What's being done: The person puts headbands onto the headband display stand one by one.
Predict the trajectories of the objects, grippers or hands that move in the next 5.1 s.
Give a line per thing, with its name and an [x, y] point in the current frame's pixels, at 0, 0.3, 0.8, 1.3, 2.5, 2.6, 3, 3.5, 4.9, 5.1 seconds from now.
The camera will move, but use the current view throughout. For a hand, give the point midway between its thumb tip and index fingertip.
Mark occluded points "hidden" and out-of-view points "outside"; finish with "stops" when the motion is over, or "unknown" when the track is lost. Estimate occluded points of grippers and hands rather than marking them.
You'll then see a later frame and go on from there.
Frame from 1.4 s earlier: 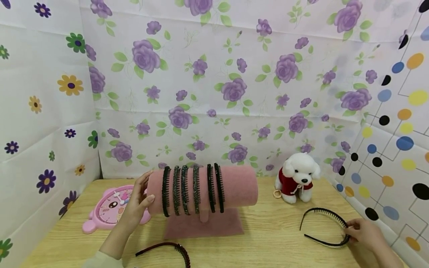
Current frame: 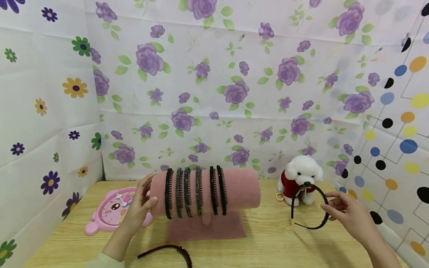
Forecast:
black toothed headband: [324, 197] [318, 192] [305, 184] [284, 176] [256, 183] [256, 183] [249, 186] stops
right hand: [316, 198] [310, 193] [298, 186] [278, 178] [252, 186] [251, 187] [245, 190] [246, 188] [243, 187] [242, 186]

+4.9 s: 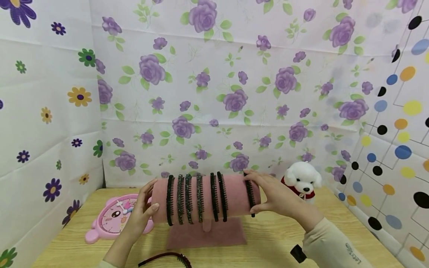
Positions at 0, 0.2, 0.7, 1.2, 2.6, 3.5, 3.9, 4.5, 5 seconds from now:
black toothed headband: [250, 191] [250, 191] [248, 192] [245, 191] [235, 192] stops
right hand: [243, 192] [242, 192] [239, 191] [237, 188] [228, 187] [225, 185] [227, 184] [233, 191] [214, 228]

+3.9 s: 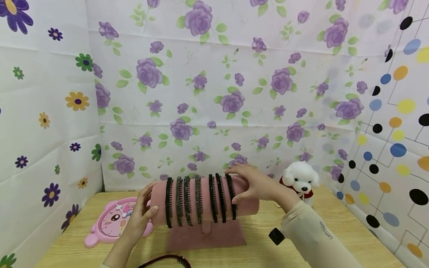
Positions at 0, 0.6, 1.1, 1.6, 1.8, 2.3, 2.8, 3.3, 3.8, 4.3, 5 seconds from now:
dark red toothed headband: [184, 261] [184, 261] [184, 261] [184, 261] [184, 261] [187, 264] [194, 265] [200, 267] [210, 257] [226, 248] [262, 238]
right hand: [225, 185] [231, 192] [212, 229] [195, 258] [191, 264] outside outside [194, 267] [202, 257] [215, 246] [247, 232]

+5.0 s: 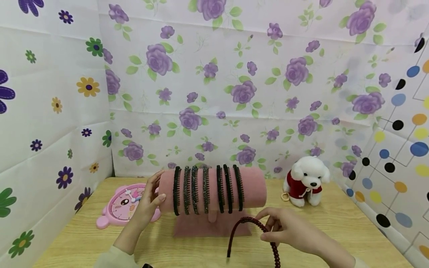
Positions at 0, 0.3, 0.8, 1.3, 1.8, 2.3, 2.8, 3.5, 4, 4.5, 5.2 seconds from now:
dark red toothed headband: [269, 234] [284, 230] [296, 214] [290, 194] [282, 182] [268, 183] [262, 187] [261, 185] [261, 186] [257, 186] [253, 186]
right hand: [253, 225] [267, 220] [278, 203] [276, 183] [268, 169] [256, 169] [251, 173] [253, 176] [251, 183] [248, 181] [243, 181]

